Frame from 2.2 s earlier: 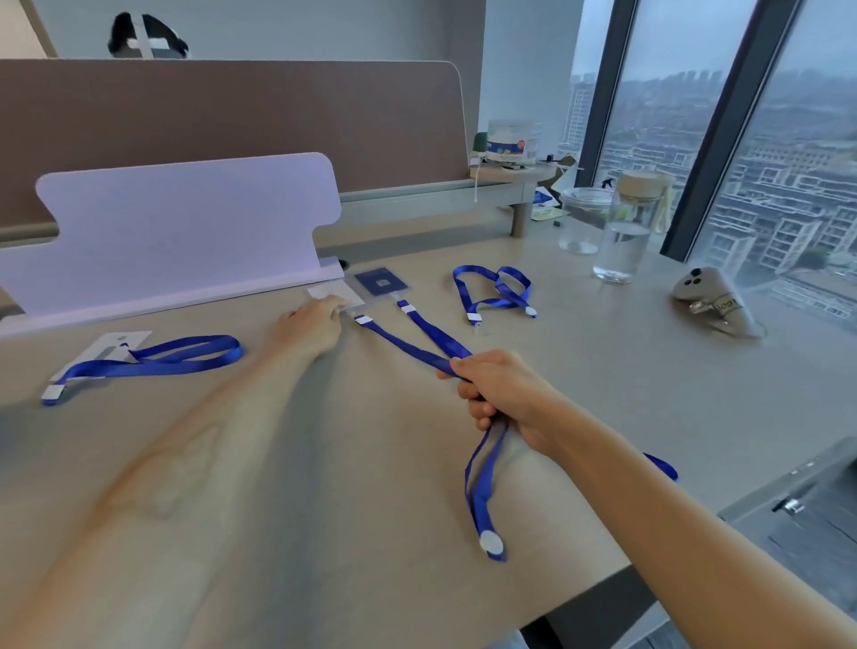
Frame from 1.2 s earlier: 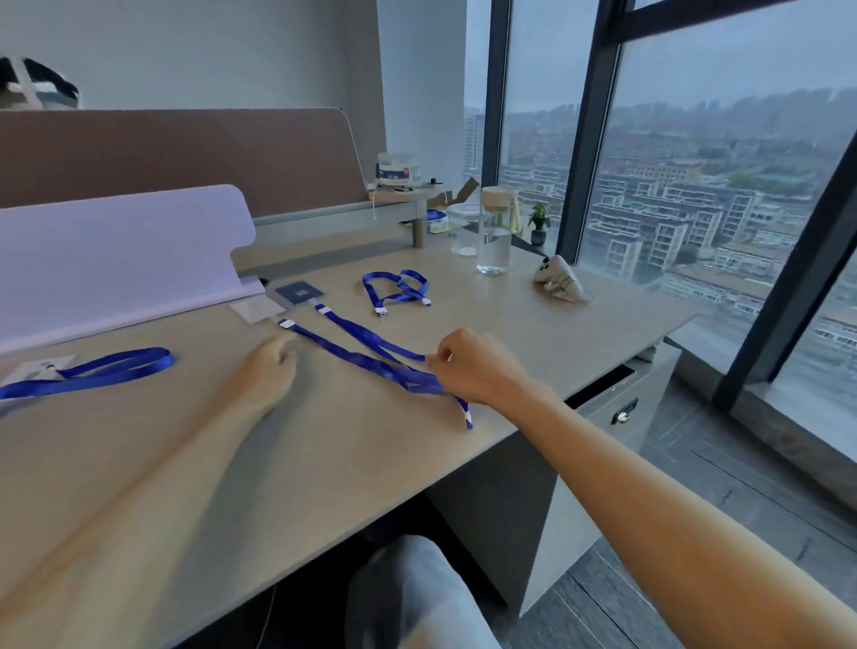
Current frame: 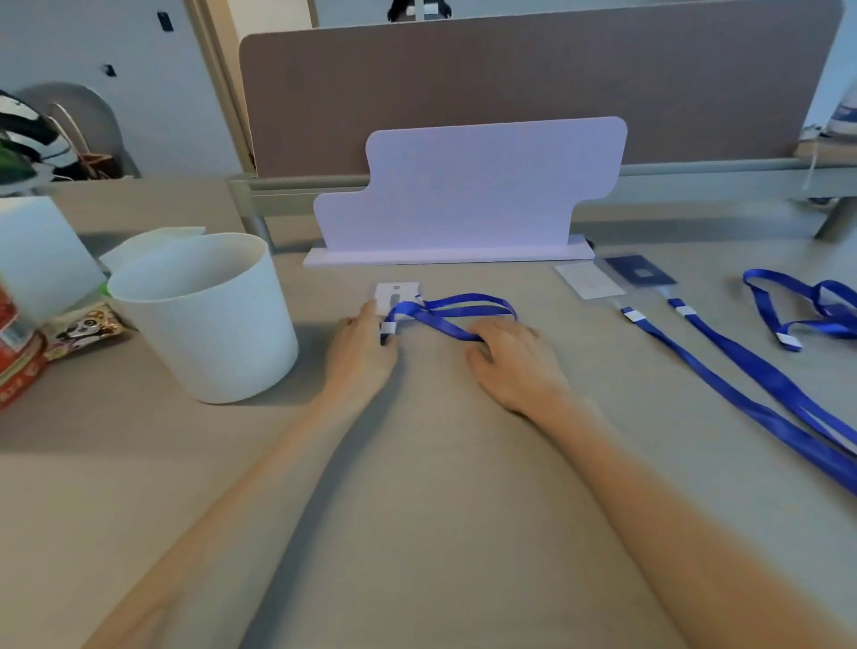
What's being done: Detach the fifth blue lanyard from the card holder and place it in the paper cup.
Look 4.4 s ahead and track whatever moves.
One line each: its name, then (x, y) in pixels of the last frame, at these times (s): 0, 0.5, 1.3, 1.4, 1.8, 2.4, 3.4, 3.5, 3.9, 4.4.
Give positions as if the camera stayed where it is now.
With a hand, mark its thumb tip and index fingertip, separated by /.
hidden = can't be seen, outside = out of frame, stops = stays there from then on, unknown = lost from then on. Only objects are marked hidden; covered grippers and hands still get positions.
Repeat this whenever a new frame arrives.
blue lanyard: (449, 314) (467, 358) (483, 408) (484, 420) (482, 435) (508, 438) (479, 383) (483, 385) (516, 431) (516, 437)
clear card holder with white card: (396, 296) (451, 392) (392, 401) (394, 403) (387, 400) (384, 411) (396, 378) (387, 371) (423, 362) (425, 376)
left hand: (390, 335)/(382, 316) (444, 390)/(421, 341) (403, 344)/(404, 356) (406, 348)/(405, 356) (380, 347)/(400, 355) (381, 359)/(380, 380) (426, 369)/(417, 352) (425, 364)/(406, 336) (427, 369)/(415, 341) (414, 351)/(400, 368)
right hand: (478, 347)/(478, 346) (479, 357)/(456, 360) (475, 365)/(458, 314) (451, 358)/(445, 318) (428, 391)/(404, 385) (434, 401)/(441, 417) (428, 380)/(424, 390) (429, 380)/(426, 393) (439, 359)/(439, 381) (435, 363)/(433, 382)

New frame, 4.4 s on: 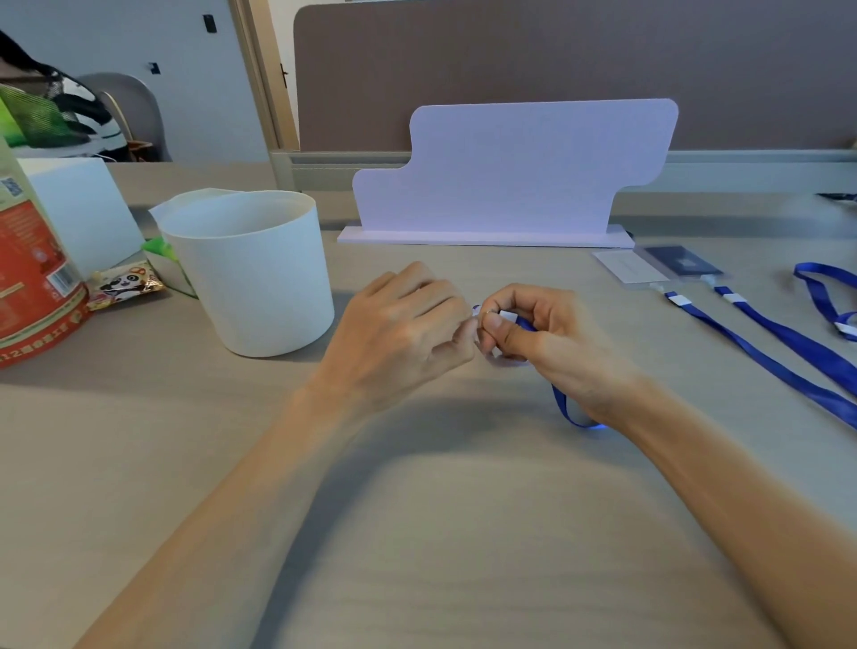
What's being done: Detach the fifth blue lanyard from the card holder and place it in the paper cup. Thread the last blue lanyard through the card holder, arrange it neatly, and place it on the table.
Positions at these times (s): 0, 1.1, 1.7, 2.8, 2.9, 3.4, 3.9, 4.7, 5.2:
blue lanyard: (562, 400) (550, 400) (571, 366) (580, 394) (579, 393) (550, 350) (446, 244) (236, 236) hidden
clear card holder with white card: (474, 328) (502, 351) (480, 336) (449, 380) stops
left hand: (464, 300)/(447, 320) (448, 287)/(446, 309) (459, 301)/(462, 318) (413, 312)/(415, 311) (434, 325)/(439, 314) (509, 349)/(486, 313) (403, 260)/(411, 280) (205, 183)/(233, 124) (574, 227)/(604, 201)
right hand: (483, 318)/(482, 334) (484, 310)/(480, 324) (532, 266)/(532, 279) (528, 310)/(523, 305) (531, 316)/(526, 318) (514, 280)/(523, 260) (425, 145)/(421, 137) (265, 161)/(255, 131) (667, 181)/(656, 162)

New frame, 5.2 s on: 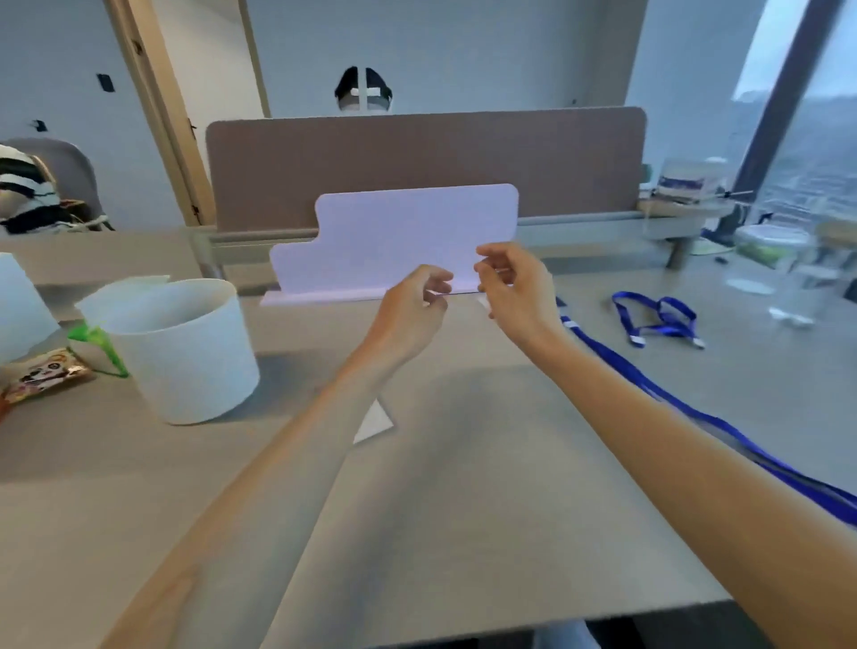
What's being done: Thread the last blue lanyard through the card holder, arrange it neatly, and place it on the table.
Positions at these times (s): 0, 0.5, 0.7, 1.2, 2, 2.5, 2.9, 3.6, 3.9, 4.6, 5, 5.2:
blue lanyard: (656, 317) (656, 317) (648, 318) (667, 300) (394, 353) (386, 330) (407, 328) (375, 357) (382, 366) (372, 365) (385, 366) (384, 367)
left hand: (432, 297)/(451, 278) (660, 330)/(651, 323) (663, 327)/(620, 313) (655, 290)/(647, 297) (307, 357)/(336, 342) (336, 344)/(361, 343) (394, 346)/(403, 331) (319, 342)/(321, 340) (339, 343)/(349, 340) (314, 342)/(320, 331) (302, 344)/(307, 340) (314, 341)/(317, 342)
right hand: (485, 264)/(477, 252) (715, 324)/(712, 307) (696, 335)/(702, 318) (725, 297)/(710, 302) (428, 303)/(425, 299) (380, 381)/(377, 398) (388, 385)/(388, 399) (458, 362)/(451, 384) (451, 373)/(447, 356) (450, 376)/(440, 373) (473, 372)/(465, 358) (477, 367)/(465, 364)

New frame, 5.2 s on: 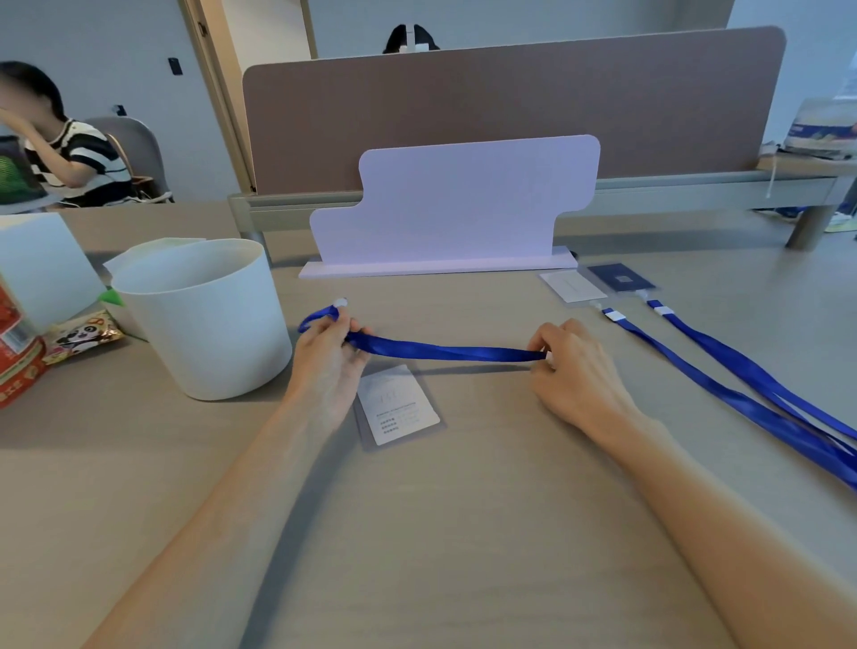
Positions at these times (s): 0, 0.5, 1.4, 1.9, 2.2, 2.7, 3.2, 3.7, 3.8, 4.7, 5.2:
blue lanyard: (428, 351) (447, 356) (436, 358) (456, 335) (460, 333) (460, 349) (459, 354) (466, 323) (468, 328) (494, 373) (454, 347)
left hand: (349, 314)/(352, 315) (361, 344)/(360, 312) (304, 321)/(323, 328) (318, 329)/(322, 329) (320, 325)/(320, 333) (330, 318)/(328, 328) (330, 331)/(335, 316) (326, 321)/(297, 309) (322, 312)/(319, 308) (375, 326)/(380, 336) (389, 317)/(381, 312)
right hand: (544, 357)/(529, 352) (565, 342)/(546, 350) (586, 337)/(578, 361) (641, 322)/(635, 349) (648, 324)/(648, 344) (616, 315)/(591, 326) (610, 325)/(588, 328) (641, 330)/(627, 336) (642, 330)/(627, 332) (616, 381)/(602, 375) (528, 313)/(518, 320)

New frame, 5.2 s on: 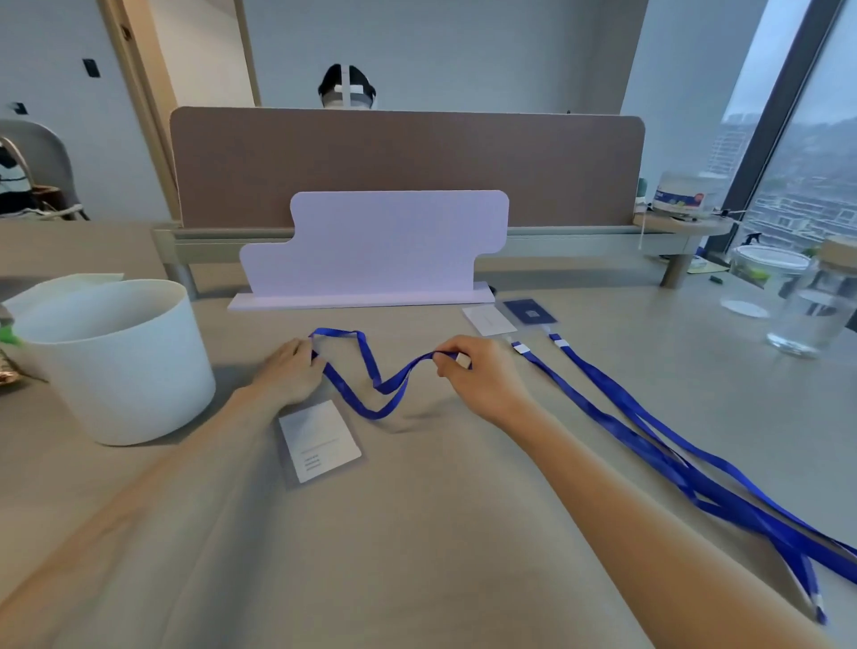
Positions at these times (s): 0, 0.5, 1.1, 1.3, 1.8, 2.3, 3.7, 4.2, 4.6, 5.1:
clear card holder with white card: (320, 440) (320, 440) (320, 440) (320, 440) (320, 440) (320, 440) (322, 453) (322, 461) (329, 449) (342, 478)
blue lanyard: (379, 381) (322, 352) (328, 340) (269, 348) (431, 281) (413, 307) (379, 333) (372, 336) (360, 337) (358, 339)
left hand: (318, 352)/(311, 345) (306, 345)/(304, 334) (304, 329)/(306, 332) (342, 328)/(362, 318) (414, 273)/(411, 282) (346, 269)/(330, 295) (364, 429)/(322, 384) (373, 448)/(360, 366) (374, 410)/(360, 351) (380, 411)/(361, 397)
right hand: (441, 352)/(433, 358) (357, 334)/(349, 344) (376, 337)/(368, 350) (367, 315)/(365, 332) (504, 268)/(504, 301) (542, 314)/(524, 318) (390, 392)/(391, 371) (390, 392)/(387, 373) (388, 384)/(388, 368) (372, 388)/(385, 369)

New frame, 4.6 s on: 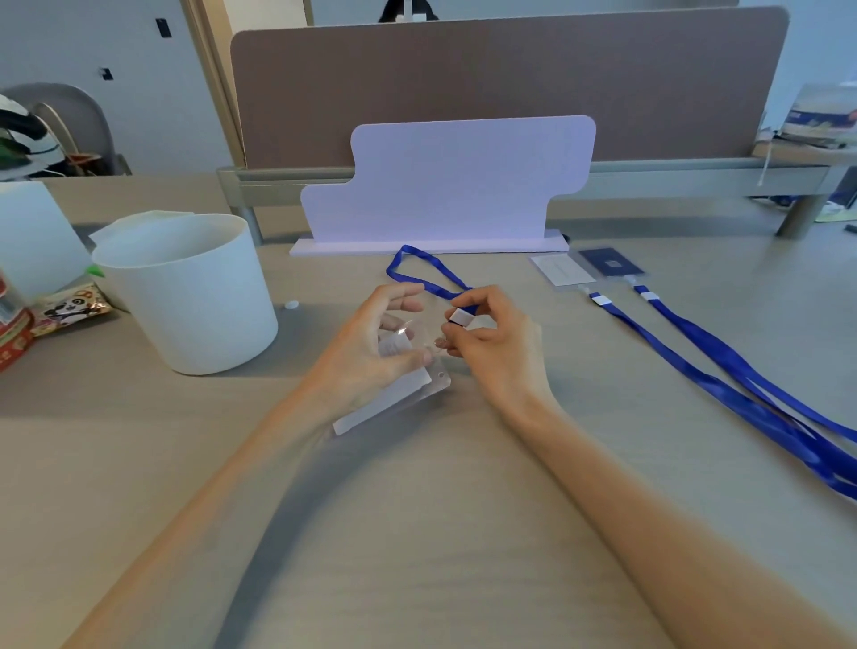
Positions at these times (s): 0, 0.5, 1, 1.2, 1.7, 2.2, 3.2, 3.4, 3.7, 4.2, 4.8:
clear card holder with white card: (392, 388) (405, 420) (419, 421) (418, 424) (405, 427) (411, 435) (417, 433) (426, 436) (424, 443) (458, 413) (573, 208)
blue lanyard: (426, 274) (424, 275) (423, 276) (423, 277) (423, 276) (421, 276) (424, 278) (426, 277) (428, 278) (433, 273) (501, 330)
left hand: (439, 352)/(427, 287) (446, 354)/(425, 339) (433, 341)/(448, 342) (437, 346)/(448, 346) (441, 346)/(443, 357) (438, 355)/(436, 364) (446, 356)/(453, 365) (452, 352)/(457, 364) (456, 361)/(458, 371) (443, 332)/(440, 335) (503, 307)/(543, 297)
right hand: (454, 327)/(455, 308) (438, 329)/(452, 309) (439, 321)/(456, 299) (436, 323)/(453, 300) (433, 329)/(445, 307) (432, 336)/(441, 312) (451, 350)/(451, 321) (452, 342)/(449, 314) (454, 343)/(456, 307) (502, 350)/(466, 307) (602, 250)/(596, 261)

